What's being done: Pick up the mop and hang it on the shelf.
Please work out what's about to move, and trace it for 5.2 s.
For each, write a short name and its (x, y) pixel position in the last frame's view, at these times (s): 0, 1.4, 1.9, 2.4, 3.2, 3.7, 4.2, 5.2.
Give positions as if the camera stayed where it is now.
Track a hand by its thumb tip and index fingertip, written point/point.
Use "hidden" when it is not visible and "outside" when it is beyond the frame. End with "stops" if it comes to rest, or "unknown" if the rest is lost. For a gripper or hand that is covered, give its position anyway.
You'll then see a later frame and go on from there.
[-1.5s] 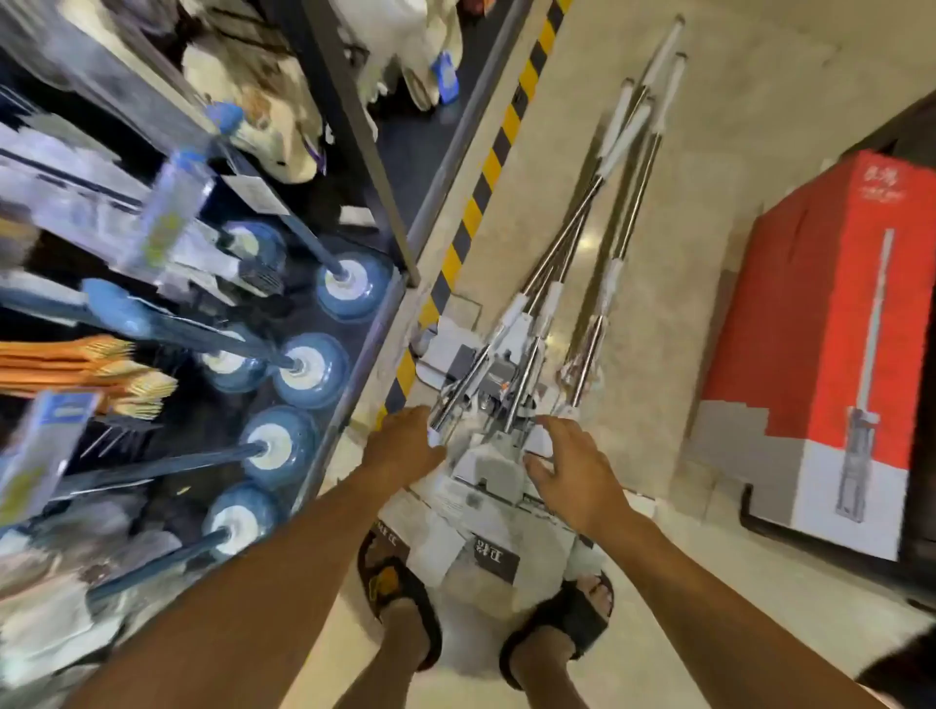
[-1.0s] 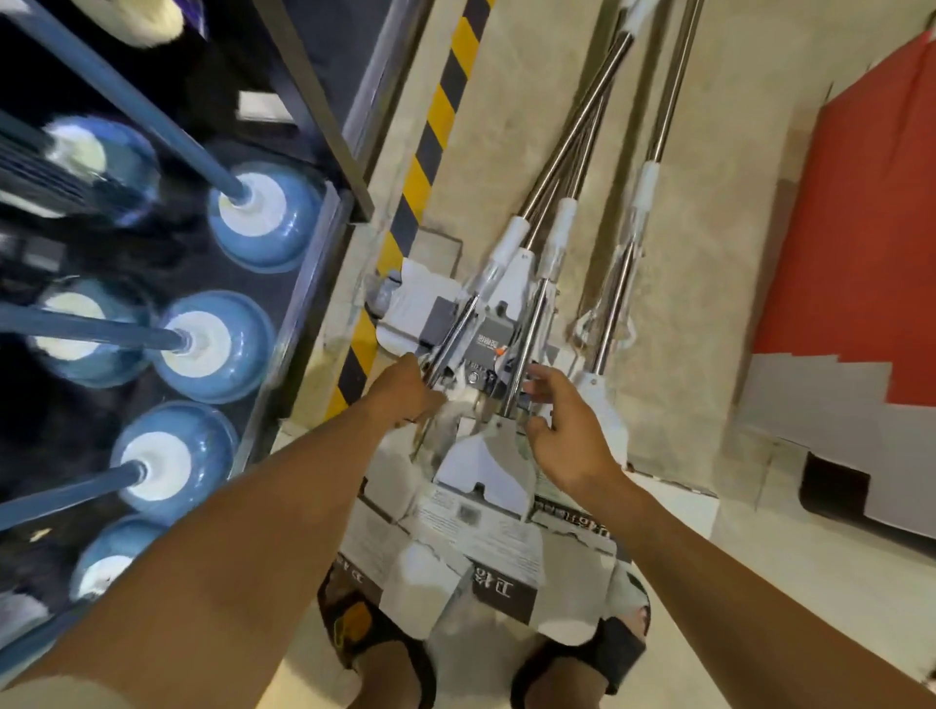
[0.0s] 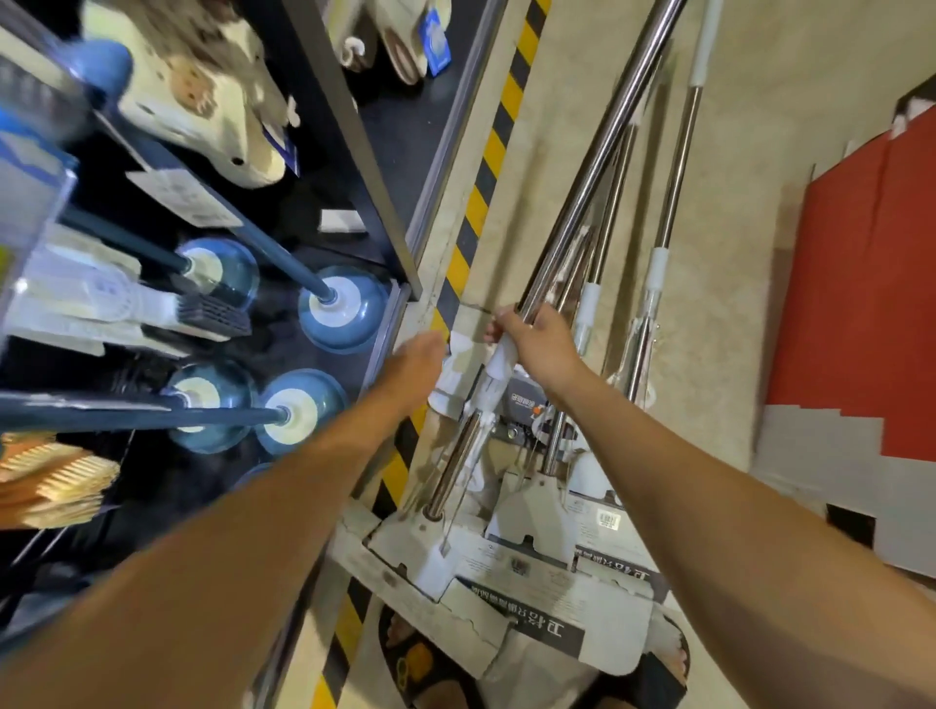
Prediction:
white and steel sponge mop: (522, 316) (456, 141) hidden hidden hidden outside (558, 504) (723, 703)
left hand: (451, 328)/(457, 333) (523, 186)/(490, 218) unknown

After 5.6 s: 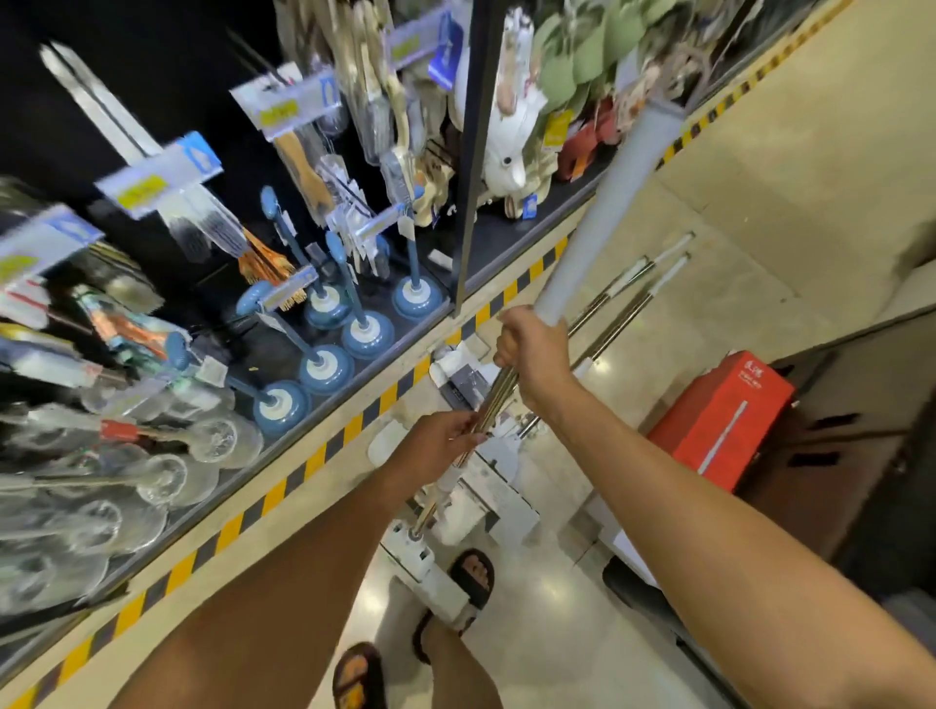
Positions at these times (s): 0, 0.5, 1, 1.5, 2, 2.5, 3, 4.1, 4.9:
white and steel sponge mop: (487, 414) outside hidden hidden hidden hidden hidden hidden hidden
left hand: (478, 441)/(485, 428) (370, 653)/(369, 688) outside unknown
right hand: (498, 325)/(516, 334) (218, 602)/outside unknown

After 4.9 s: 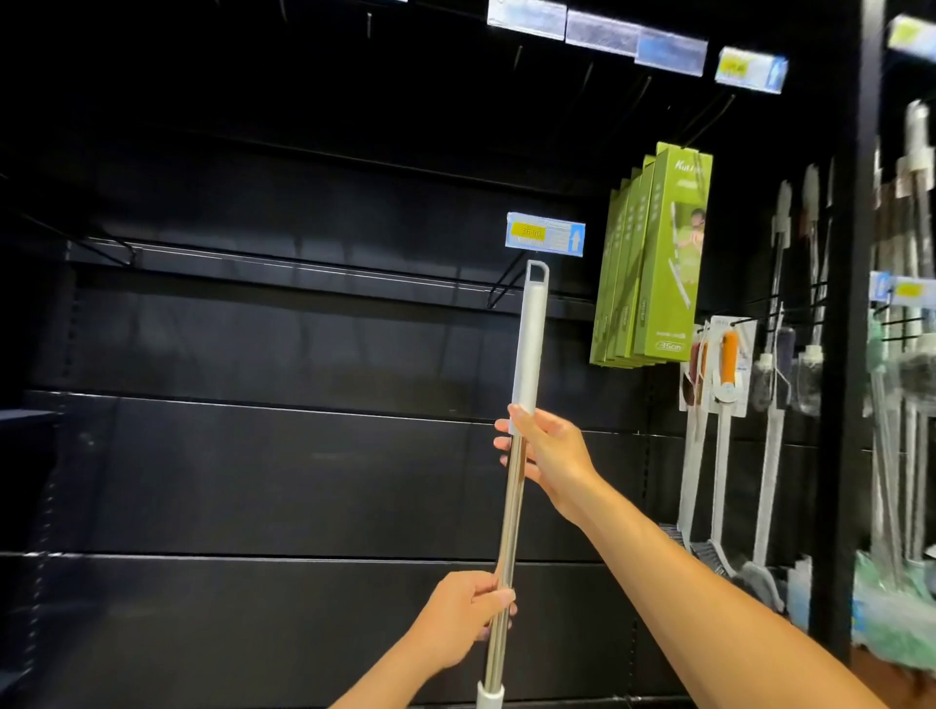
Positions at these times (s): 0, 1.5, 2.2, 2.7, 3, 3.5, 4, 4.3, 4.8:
white and steel sponge mop: (496, 651) (497, 595) (467, 540) (468, 535) (471, 545) (475, 551) (475, 551) hidden hidden
left hand: (505, 594)/(513, 612) (497, 545)/(505, 558) (479, 514)/(482, 523) (482, 510)/(484, 519) (482, 540)/(475, 513) outside/(532, 667) outside outside outside
right hand: (512, 406)/(509, 408) (499, 396)/(497, 398) (479, 397)/(477, 400) (477, 402)/(477, 403) (486, 483)/(496, 466) outside/(623, 696) outside outside outside

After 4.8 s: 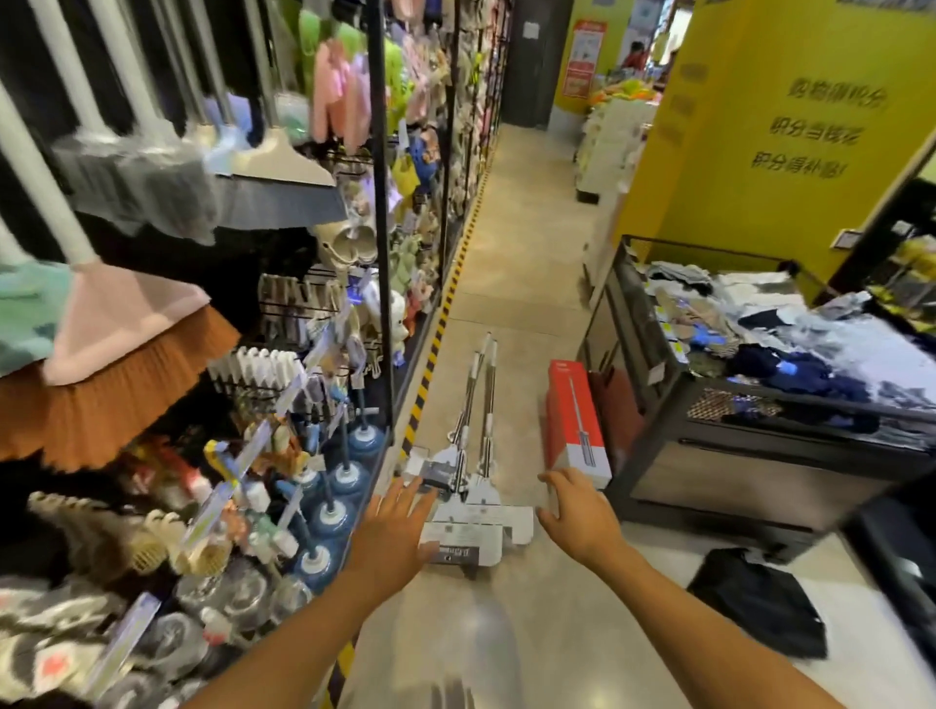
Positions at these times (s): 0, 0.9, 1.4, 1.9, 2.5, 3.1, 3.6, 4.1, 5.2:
white and steel sponge mop: (464, 424) (464, 424) (464, 424) (465, 428) (469, 417) (465, 427) (466, 425) (467, 391) (458, 407)
left hand: (438, 558)/(424, 510) (469, 422)/(464, 407) (457, 475)/(451, 472) (462, 488)/(455, 485) (457, 473)/(446, 480) (474, 399)/(471, 396) (472, 409)/(467, 408) (471, 374)/(461, 367) (469, 363)/(461, 369)
right hand: (536, 507)/(542, 475) (510, 424)/(511, 414) (482, 463)/(483, 453) (481, 457)/(482, 446) (461, 434)/(461, 438) (456, 447)/(457, 442) (485, 325)/(487, 327) (472, 296)/(470, 301) (450, 321)/(440, 325)

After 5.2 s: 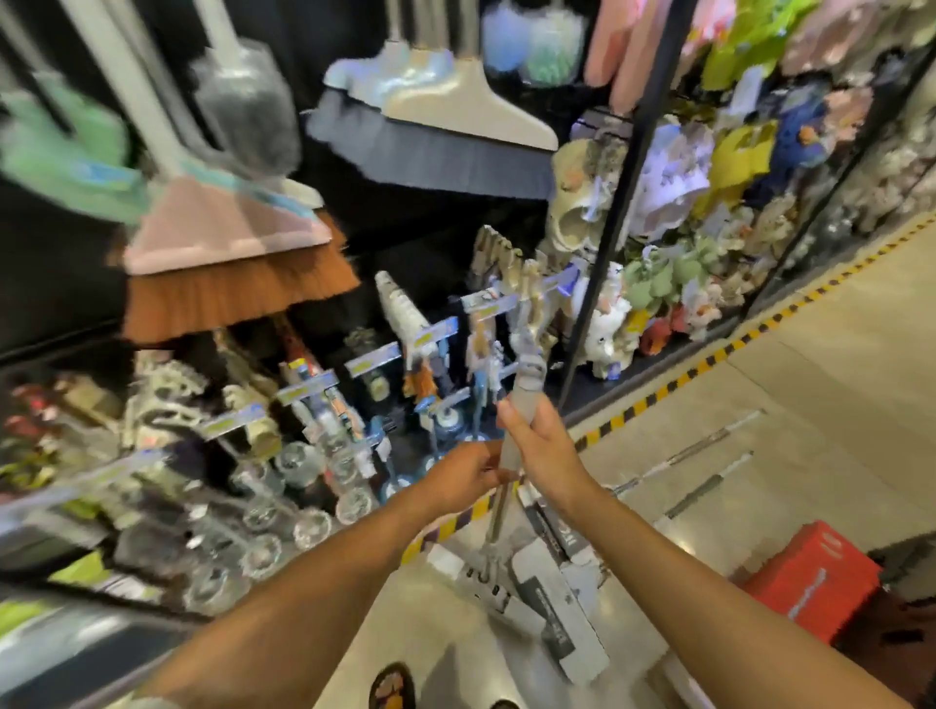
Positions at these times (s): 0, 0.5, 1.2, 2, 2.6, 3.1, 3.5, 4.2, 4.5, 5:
white and steel sponge mop: (502, 497) (264, 670) hidden hidden hidden outside outside outside outside outside
left hand: (522, 466)/(519, 462) (257, 587)/(269, 557) outside unknown
right hand: (498, 402)/(498, 396) (161, 561)/(138, 533) unknown

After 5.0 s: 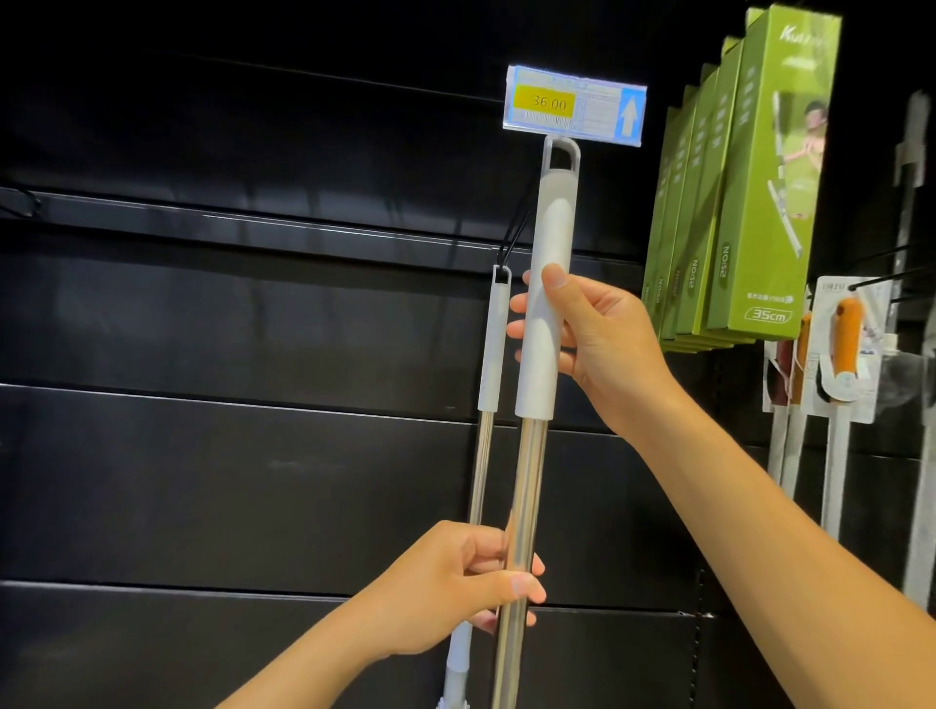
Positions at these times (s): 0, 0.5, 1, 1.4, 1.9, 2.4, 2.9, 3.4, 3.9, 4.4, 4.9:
white and steel sponge mop: (509, 658) (497, 656) (482, 630) (474, 608) (471, 602) (470, 606) (475, 613) (475, 613) (475, 613) hidden hidden
left hand: (533, 576)/(540, 570) (516, 563)/(525, 560) (504, 535)/(511, 530) (494, 514)/(500, 509) (489, 505)/(476, 497) (481, 512)/(471, 496) outside/(397, 685) outside unknown
right hand: (545, 271)/(528, 277) (531, 286)/(518, 289) (511, 310)/(499, 318) (501, 324)/(492, 326) (494, 333)/(495, 332) (495, 349)/(506, 341) (484, 661)/(494, 617) outside unknown

